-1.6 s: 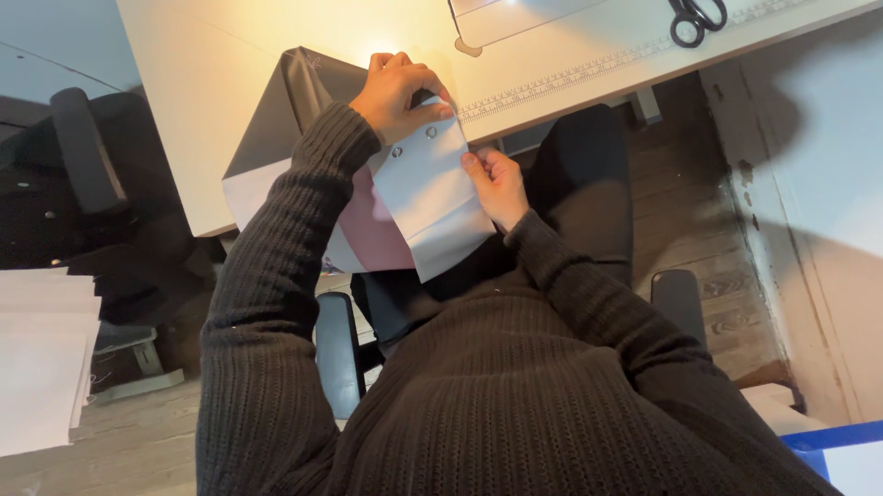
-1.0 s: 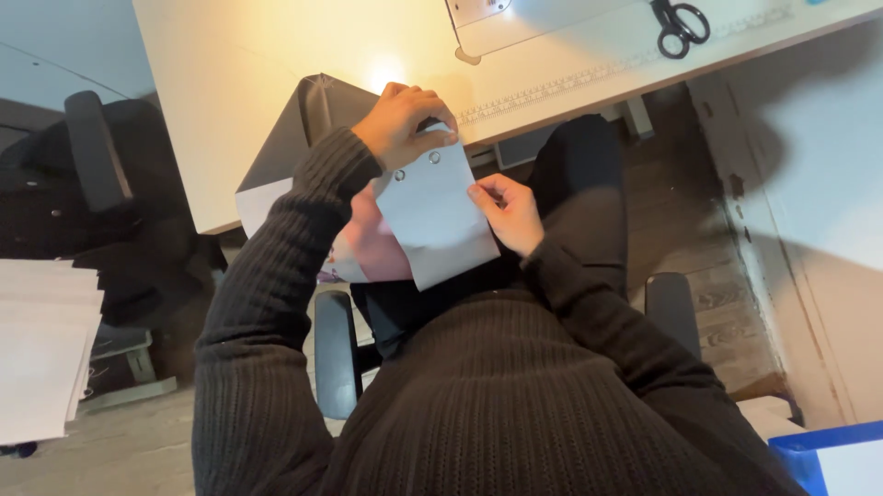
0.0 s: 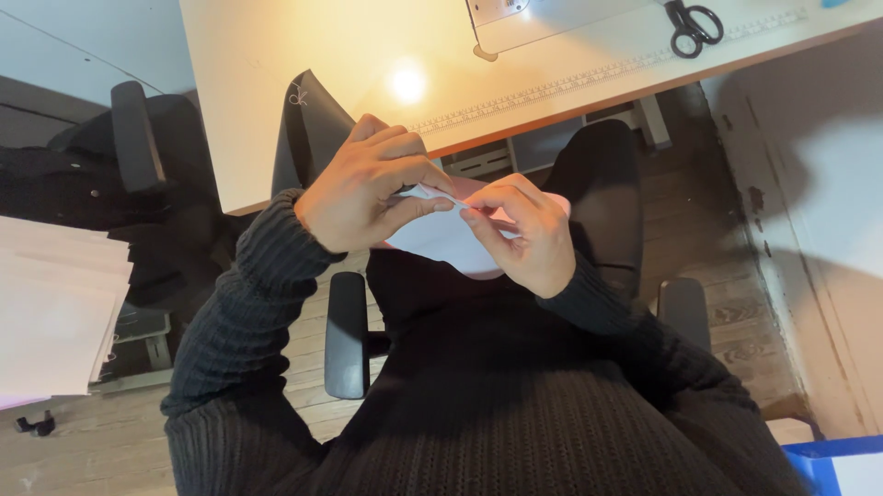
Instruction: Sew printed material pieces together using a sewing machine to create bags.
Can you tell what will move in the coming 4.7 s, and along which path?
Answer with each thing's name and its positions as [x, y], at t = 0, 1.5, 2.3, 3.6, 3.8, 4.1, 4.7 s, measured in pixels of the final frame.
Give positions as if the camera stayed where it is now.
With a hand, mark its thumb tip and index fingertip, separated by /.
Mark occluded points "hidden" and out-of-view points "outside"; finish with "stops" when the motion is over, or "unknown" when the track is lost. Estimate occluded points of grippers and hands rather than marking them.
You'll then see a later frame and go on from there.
white, pink and black printed fabric bag piece: [407, 209] [337, 105] [333, 95] [350, 106] [360, 117] [363, 127] [368, 133]
left hand: [442, 213]/[450, 189] [414, 27]/outside [424, 57]/[400, 9] [459, 100]/[432, 39] [465, 116]/[439, 59] [462, 126]/[449, 77] [484, 167]/[457, 87]
right hand: [462, 211]/[471, 203] [454, 185]/[453, 184] [466, 165]/[458, 166] [479, 194]/[474, 193] [469, 154]/[467, 167] [472, 165]/[466, 178] [475, 138]/[468, 149]

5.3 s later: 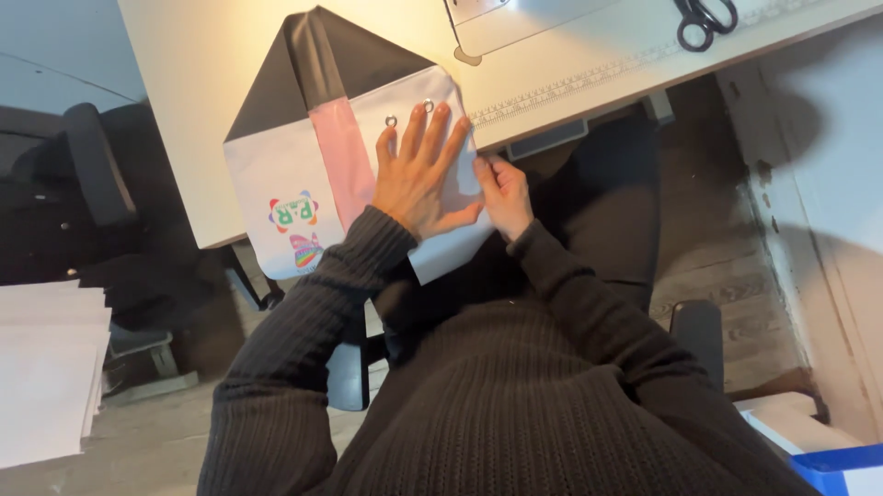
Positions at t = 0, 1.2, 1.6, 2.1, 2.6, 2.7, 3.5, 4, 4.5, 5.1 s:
white, pink and black printed fabric bag piece: [353, 160] [355, 181] [363, 193] [369, 219] [370, 253] [369, 257] [358, 241] [364, 297] [474, 351] [506, 386]
left hand: [476, 206]/[460, 112] [466, 205]/[458, 129] [455, 121]/[453, 96] [442, 148]/[436, 139] [439, 188]/[429, 173] [439, 194]/[432, 176] [402, 158]/[372, 117] [422, 275]/[383, 234] [466, 351]/[451, 296] [492, 363]/[475, 341]
right hand: [478, 157]/[473, 170] [475, 169]/[470, 177] [475, 167]/[470, 176] [472, 182]/[469, 181] [472, 205]/[475, 204] [475, 207]/[479, 208] [492, 229]/[500, 216] [477, 252]/[497, 228] [501, 297]/[512, 286] [512, 340]/[540, 337]

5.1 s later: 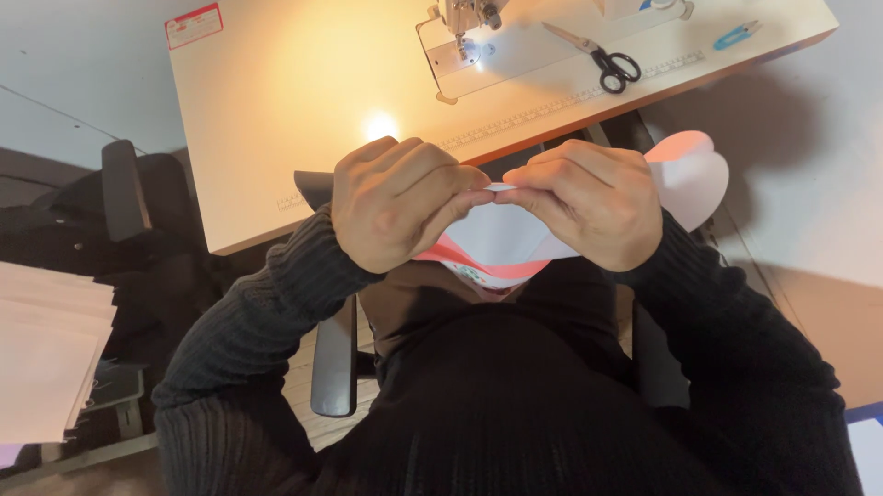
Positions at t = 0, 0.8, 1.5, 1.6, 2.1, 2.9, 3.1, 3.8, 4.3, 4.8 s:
white, pink and black printed fabric bag piece: [497, 227] [500, 228] [496, 224] [494, 224] [335, 155] [367, 173] [366, 184] [365, 209] [370, 210] [354, 159]
left hand: [487, 201]/[474, 185] [482, 194]/[481, 181] [471, 208]/[437, 196] [465, 215]/[432, 202] [362, 45]/[355, 20] [445, 117]/[437, 104] [448, 135]/[438, 120] [443, 163]/[434, 148] [450, 163]/[442, 146] [393, 52]/[383, 39]
right hand: [501, 197]/[521, 179] [512, 205]/[528, 183] [528, 215]/[550, 199] [529, 213]/[550, 199] [473, 158]/[489, 159] [460, 188]/[457, 198] [458, 199]/[456, 209] [453, 183]/[450, 187] [459, 193]/[453, 197] [452, 185]/[446, 190]

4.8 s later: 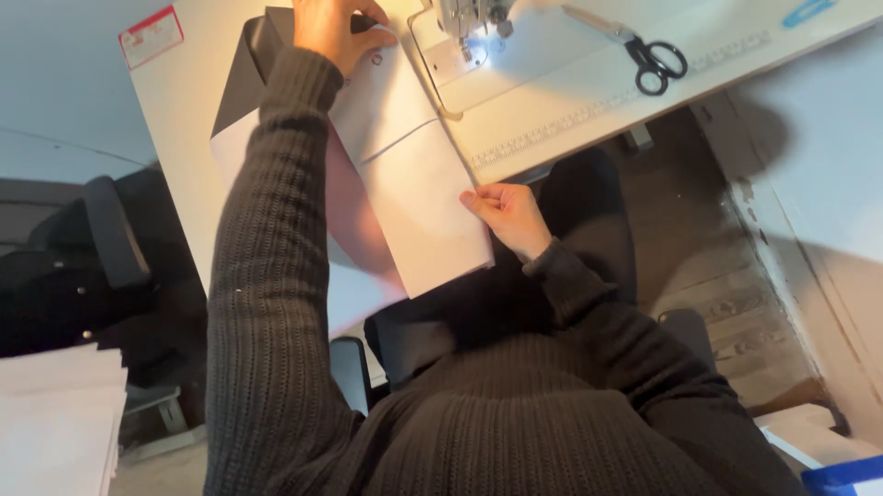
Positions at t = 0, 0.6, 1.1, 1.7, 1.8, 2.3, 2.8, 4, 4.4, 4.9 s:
white, pink and black printed fabric bag piece: [352, 172] [346, 151] [339, 167] [340, 190] [344, 187] [367, 182] [378, 171] [373, 150] stops
left hand: [387, 35]/[375, 21] [431, 100]/[410, 43] [438, 120]/[411, 56] [446, 140]/[430, 103] [449, 142]/[433, 102] [483, 149]/[456, 109] [501, 141]/[465, 96] [500, 130]/[461, 76] [503, 137]/[465, 71] [504, 144]/[467, 71]
right hand: [465, 199]/[459, 201] [481, 222]/[476, 229] [497, 269]/[492, 280] [506, 311]/[510, 314] [522, 299]/[521, 298] [568, 168]/[558, 156] [521, 101]/[513, 79] [489, 89]/[471, 58] [491, 91]/[471, 61] [495, 93]/[471, 61]

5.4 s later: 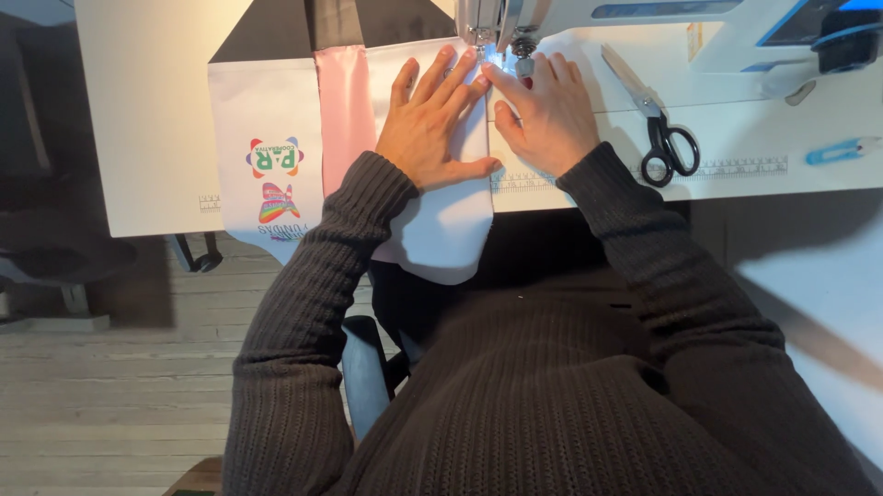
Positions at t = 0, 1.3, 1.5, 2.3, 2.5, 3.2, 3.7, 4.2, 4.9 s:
right hand: [501, 109]/[487, 68] [729, 143]/[776, 90] [725, 140]/[768, 90] [726, 143]/[761, 95] [729, 133]/[745, 106] [725, 129]/[735, 110] [724, 126]/[732, 114] [717, 131]/[768, 90] [712, 130]/[763, 92]

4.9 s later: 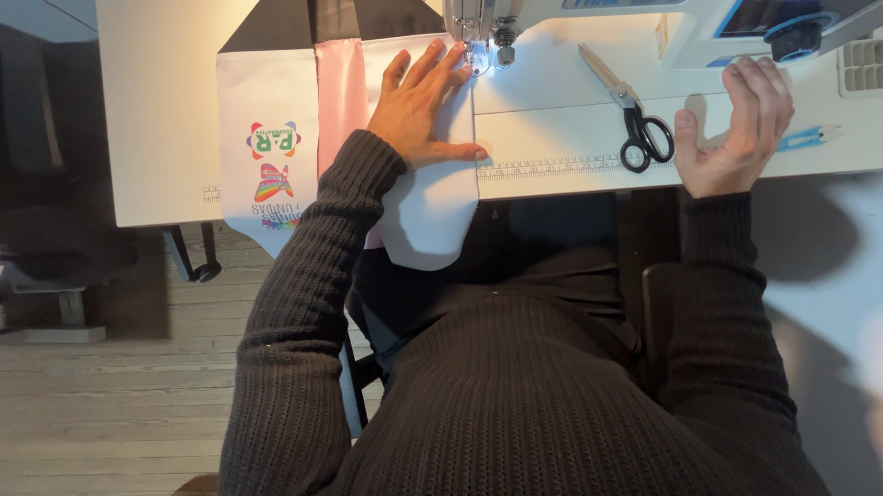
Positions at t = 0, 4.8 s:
white, pink and black printed fabric bag piece: [346, 113] [331, 127]
left hand: [484, 161]/[458, 68] [423, 209]/[415, 216]

